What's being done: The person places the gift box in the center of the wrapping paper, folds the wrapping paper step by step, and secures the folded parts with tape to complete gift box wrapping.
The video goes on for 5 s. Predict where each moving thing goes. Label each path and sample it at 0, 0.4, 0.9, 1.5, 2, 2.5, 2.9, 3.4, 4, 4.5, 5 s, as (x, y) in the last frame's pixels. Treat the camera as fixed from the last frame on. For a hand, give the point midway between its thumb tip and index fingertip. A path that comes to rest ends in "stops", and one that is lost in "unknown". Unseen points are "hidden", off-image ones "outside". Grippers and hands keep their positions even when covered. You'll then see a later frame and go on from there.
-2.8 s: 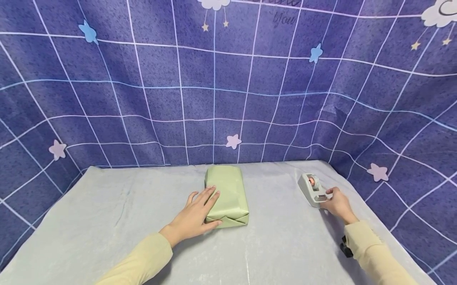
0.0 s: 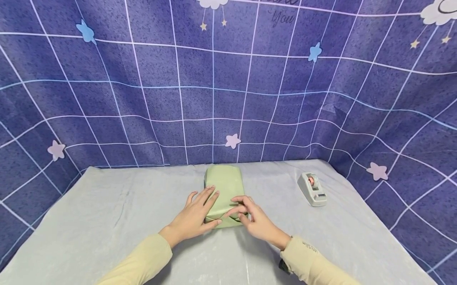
right hand: (230, 208) (228, 207) (223, 207) (222, 206) (221, 205) (222, 204) (223, 204) (223, 201) (224, 197) (223, 197) (232, 192)

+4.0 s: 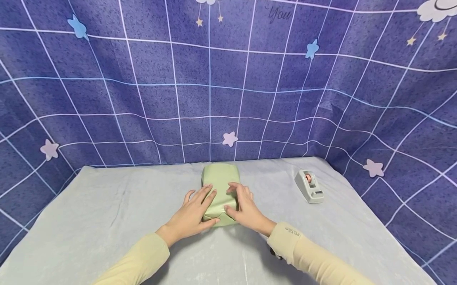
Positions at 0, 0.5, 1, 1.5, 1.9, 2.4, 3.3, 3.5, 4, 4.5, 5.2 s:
gift box in light green wrapping paper: (222, 195) (222, 194) (222, 194) (222, 195) (222, 195) (223, 195) (223, 195) (223, 195) (223, 195) (223, 195) (223, 182)
right hand: (222, 196) (220, 196) (229, 191) (229, 196) (230, 201) (229, 199) (230, 196) (229, 197) (228, 199) (232, 197) (233, 193)

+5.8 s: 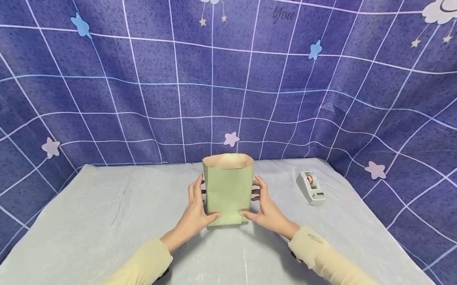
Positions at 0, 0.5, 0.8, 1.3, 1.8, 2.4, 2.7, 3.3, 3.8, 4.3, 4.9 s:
left hand: (206, 195) (206, 198) (206, 197) (207, 185) (207, 177) (202, 175) (202, 175) (204, 178) stops
right hand: (243, 194) (238, 198) (237, 198) (237, 188) (240, 176) (239, 173) (239, 173) (239, 174) (237, 175) stops

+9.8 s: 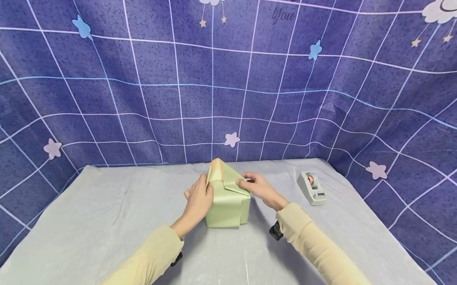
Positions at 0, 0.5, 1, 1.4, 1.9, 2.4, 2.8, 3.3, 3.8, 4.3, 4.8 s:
left hand: (207, 180) (207, 181) (207, 176) (206, 172) (202, 177) (211, 182) (213, 182) (214, 180) (218, 181) stops

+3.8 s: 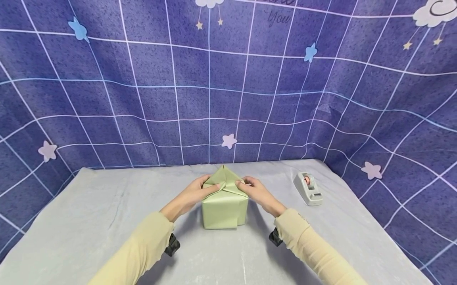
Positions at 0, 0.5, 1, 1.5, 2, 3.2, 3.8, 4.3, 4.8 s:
left hand: (215, 182) (218, 181) (217, 182) (210, 188) (212, 186) (205, 182) stops

